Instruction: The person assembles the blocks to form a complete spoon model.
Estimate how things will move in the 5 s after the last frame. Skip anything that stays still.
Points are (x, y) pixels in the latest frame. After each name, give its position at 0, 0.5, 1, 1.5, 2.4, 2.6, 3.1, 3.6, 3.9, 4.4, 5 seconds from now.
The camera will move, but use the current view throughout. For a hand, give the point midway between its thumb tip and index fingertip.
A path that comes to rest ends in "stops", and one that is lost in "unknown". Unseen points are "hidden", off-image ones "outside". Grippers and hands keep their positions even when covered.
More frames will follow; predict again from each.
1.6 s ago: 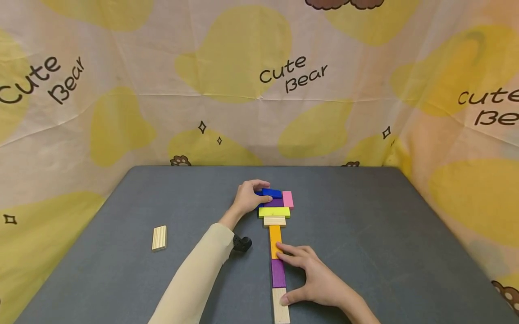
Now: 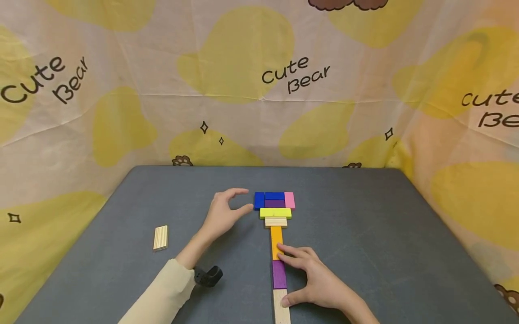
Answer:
striped natural wood block: (161, 238) (161, 238) (161, 237) (163, 236) (163, 237) (163, 237) (163, 237) (165, 234) (191, 221) (232, 193) (267, 188)
left hand: (245, 199) (174, 221) (158, 230) (158, 234) (158, 236) (158, 236) (159, 236) (163, 232) (186, 220) (226, 193) (262, 187)

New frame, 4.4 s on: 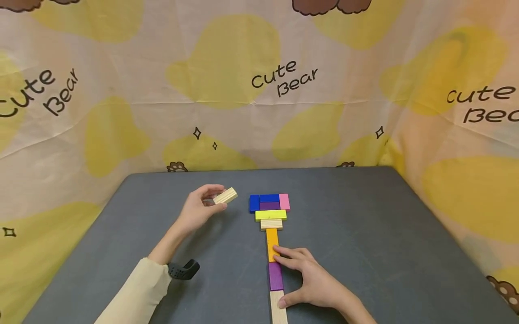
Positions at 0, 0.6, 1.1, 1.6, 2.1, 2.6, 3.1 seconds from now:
striped natural wood block: (225, 197) (260, 190) (269, 189) stops
left hand: (220, 197) (255, 189) (265, 187) stops

